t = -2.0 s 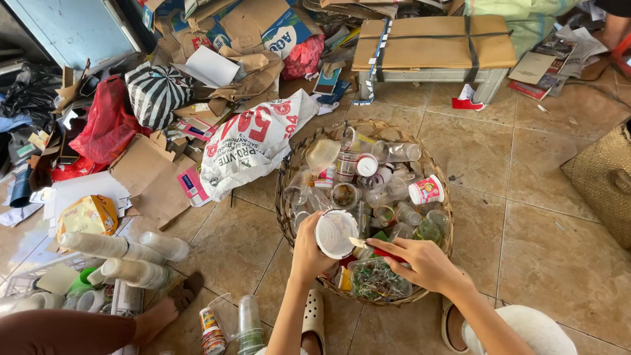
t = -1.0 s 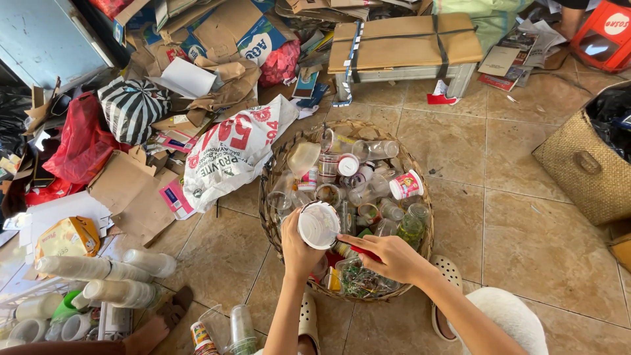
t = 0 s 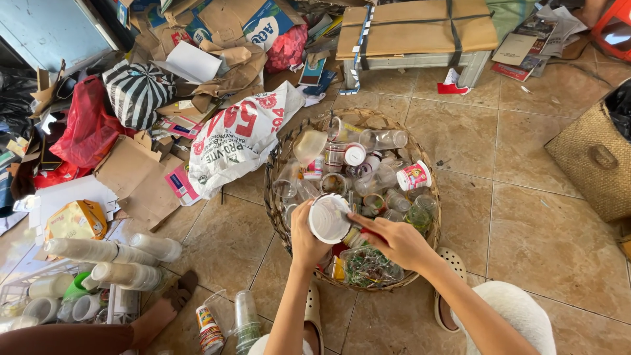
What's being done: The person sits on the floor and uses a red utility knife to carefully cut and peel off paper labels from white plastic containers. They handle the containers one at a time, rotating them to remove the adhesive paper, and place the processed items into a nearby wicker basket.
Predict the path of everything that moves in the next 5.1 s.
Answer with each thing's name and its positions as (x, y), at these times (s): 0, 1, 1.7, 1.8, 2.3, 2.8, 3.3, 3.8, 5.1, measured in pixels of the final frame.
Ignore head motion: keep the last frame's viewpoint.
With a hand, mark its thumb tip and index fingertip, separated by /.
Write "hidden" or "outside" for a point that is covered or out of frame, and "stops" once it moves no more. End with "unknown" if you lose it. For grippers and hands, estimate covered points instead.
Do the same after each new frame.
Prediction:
white plastic cup with brown label: (329, 219) (329, 219) (335, 221) (333, 220) (331, 219) (327, 221) (331, 231) (324, 230) (318, 209)
red utility knife: (372, 233) (374, 231) (379, 234) (379, 238) (383, 232) (378, 236) (381, 238) (385, 236) (395, 220)
left hand: (340, 226)/(311, 204) (344, 229)/(312, 201) (348, 241)/(321, 202) (346, 240)/(319, 201) (347, 241)/(324, 196) (327, 239)/(322, 197) (325, 243)/(330, 209) (320, 228)/(327, 209) (338, 233)/(306, 192)
right hand: (365, 232)/(350, 209) (368, 233)/(351, 212) (370, 235)/(354, 215) (371, 239)/(353, 220) (377, 232)/(361, 214) (377, 235)/(357, 220) (375, 238)/(356, 222) (378, 234)/(360, 225) (385, 226)/(394, 232)

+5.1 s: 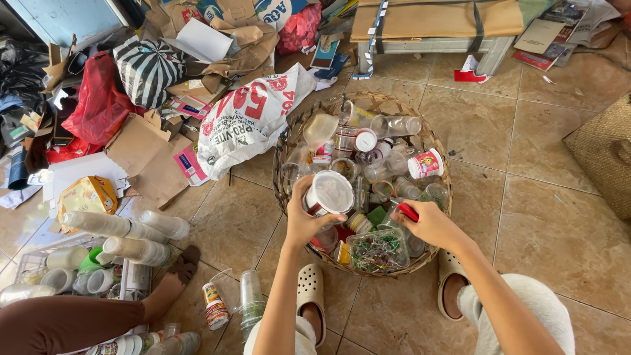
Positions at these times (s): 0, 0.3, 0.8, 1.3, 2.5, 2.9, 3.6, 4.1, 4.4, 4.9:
white plastic cup with brown label: (328, 195) (339, 202) (336, 204) (336, 206) (363, 212) (370, 213) (378, 212) (377, 208) (377, 210) (360, 195)
red utility knife: (405, 210) (400, 214) (387, 222) (389, 226) (382, 217) (386, 221) (397, 217) (397, 215) (401, 202) (397, 214)
left hand: (347, 221)/(316, 178) (356, 223)/(330, 177) (357, 219)/(324, 181) (357, 224)/(324, 183) (372, 222)/(362, 188) (382, 218)/(374, 189) (387, 211)/(381, 188) (384, 206)/(380, 184) (382, 207)/(381, 185) (369, 190)/(354, 173)
right hand: (395, 215)/(404, 222) (390, 227)/(400, 226) (378, 224)/(386, 218) (379, 229)/(387, 218) (377, 223)/(377, 196) (379, 221)/(366, 210) (389, 214)/(379, 208) (387, 212)/(377, 202) (393, 199)/(385, 189) (387, 211)/(375, 196)

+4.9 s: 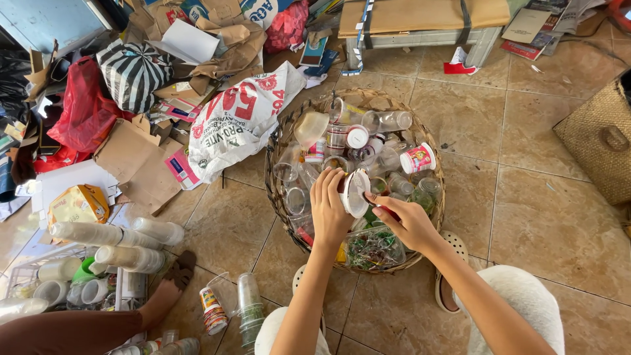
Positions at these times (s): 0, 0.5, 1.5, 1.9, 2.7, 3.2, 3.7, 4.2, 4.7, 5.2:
white plastic cup with brown label: (350, 193) (349, 197) (345, 201) (345, 203) (342, 206) (343, 206) (344, 206) (342, 208) (339, 203) (340, 200)
left hand: (358, 188)/(342, 171) (354, 190)/(353, 176) (338, 193)/(347, 179) (334, 196)/(347, 181) (335, 200)/(344, 184) (335, 199)/(347, 183) (336, 202)/(348, 185) (340, 206)/(350, 191) (334, 198)/(339, 184) (354, 197)/(330, 177)

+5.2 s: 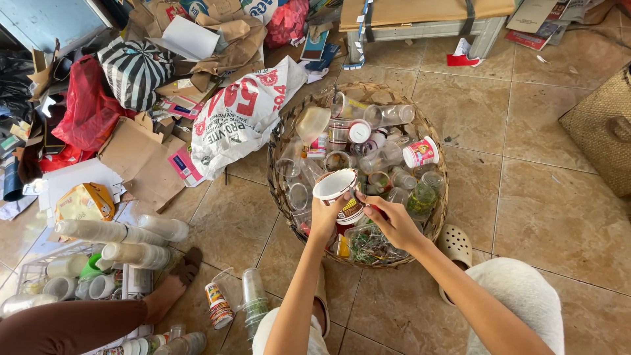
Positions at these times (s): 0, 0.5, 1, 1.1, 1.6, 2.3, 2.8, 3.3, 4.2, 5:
white plastic cup with brown label: (340, 195) (346, 198) (351, 204) (351, 204) (351, 205) (341, 196) (338, 193) (339, 192) (337, 196) (352, 219)
red utility knife: (380, 211) (388, 203) (387, 204) (389, 201) (390, 201) (380, 206) (384, 206) (388, 209) (387, 213) (399, 208)
left hand: (355, 192)/(330, 173) (370, 208)/(339, 174) (333, 195)/(354, 192) (336, 197)/(354, 192) (331, 194)/(354, 192) (352, 188)/(328, 176) (364, 209)/(326, 171) (356, 208)/(331, 169) (357, 214)/(326, 172) (371, 239)/(341, 196)
right hand: (368, 206)/(356, 193) (377, 194)/(367, 186) (376, 198)/(364, 184) (380, 194)/(367, 181) (378, 194)/(365, 184) (371, 202)/(358, 188) (375, 204)/(361, 195) (380, 214)/(368, 201) (379, 215)/(369, 200) (389, 202)/(389, 200)

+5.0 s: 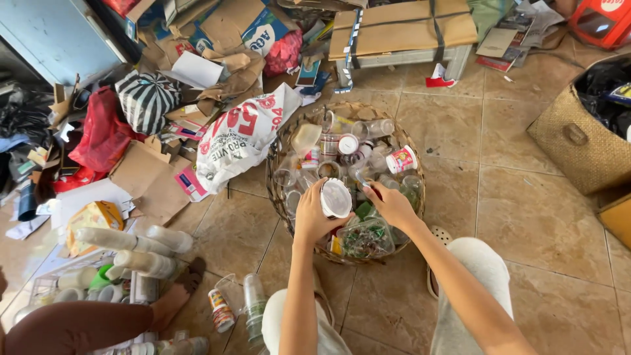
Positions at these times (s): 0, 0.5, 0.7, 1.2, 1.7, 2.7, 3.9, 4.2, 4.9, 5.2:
white plastic cup with brown label: (335, 199) (336, 199) (341, 202) (349, 211) (367, 215) (377, 210) (393, 213) (397, 209) (391, 212) (387, 222)
red utility knife: (377, 193) (405, 208) (404, 212) (406, 219) (405, 211) (415, 211) (425, 211) (431, 207) (426, 209) (420, 210)
left hand: (351, 216)/(326, 179) (357, 215)/(319, 183) (362, 216)/(321, 190) (369, 217)/(330, 199) (373, 232)/(350, 198) (356, 215)/(356, 218) (348, 215)/(351, 221) (353, 214)/(357, 220) (348, 207)/(352, 214) (347, 210)/(350, 216)
right hand: (368, 187)/(369, 188) (410, 169)/(387, 178) (413, 175)/(392, 183) (389, 200)/(389, 194) (384, 208)/(388, 201) (392, 206)/(394, 201) (407, 207)/(408, 204) (412, 202)/(415, 198) (405, 204)/(409, 199) (398, 210)/(402, 202)

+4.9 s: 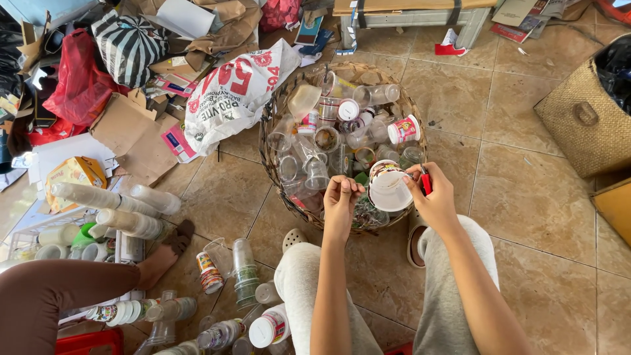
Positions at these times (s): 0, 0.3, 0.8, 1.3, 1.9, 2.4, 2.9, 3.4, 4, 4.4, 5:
white plastic cup with brown label: (389, 186) (384, 196) (385, 193) (388, 196) (388, 201) (392, 196) (395, 189) (395, 189) (393, 190) (377, 192) (360, 187)
red utility knife: (426, 183) (420, 184) (419, 183) (416, 187) (410, 189) (415, 186) (424, 181) (425, 181) (428, 183) (419, 186) (372, 208)
left hand: (345, 179)/(349, 187) (343, 182)/(347, 188) (337, 183)/(342, 190) (362, 187)/(363, 186) (358, 203)/(366, 202) (364, 199)/(367, 201) (358, 192)/(361, 191) (358, 207)/(370, 197) (362, 193)/(361, 190) (353, 170)/(378, 176) (342, 177)/(361, 179)
right hand: (405, 177)/(409, 173) (397, 184)/(402, 176) (400, 184)/(402, 175) (399, 184)/(397, 177) (398, 189)/(399, 180) (403, 185)/(401, 176) (411, 180)/(409, 171) (410, 179)/(409, 171) (407, 178)/(409, 171) (393, 186)/(399, 177) (354, 217)/(348, 202)

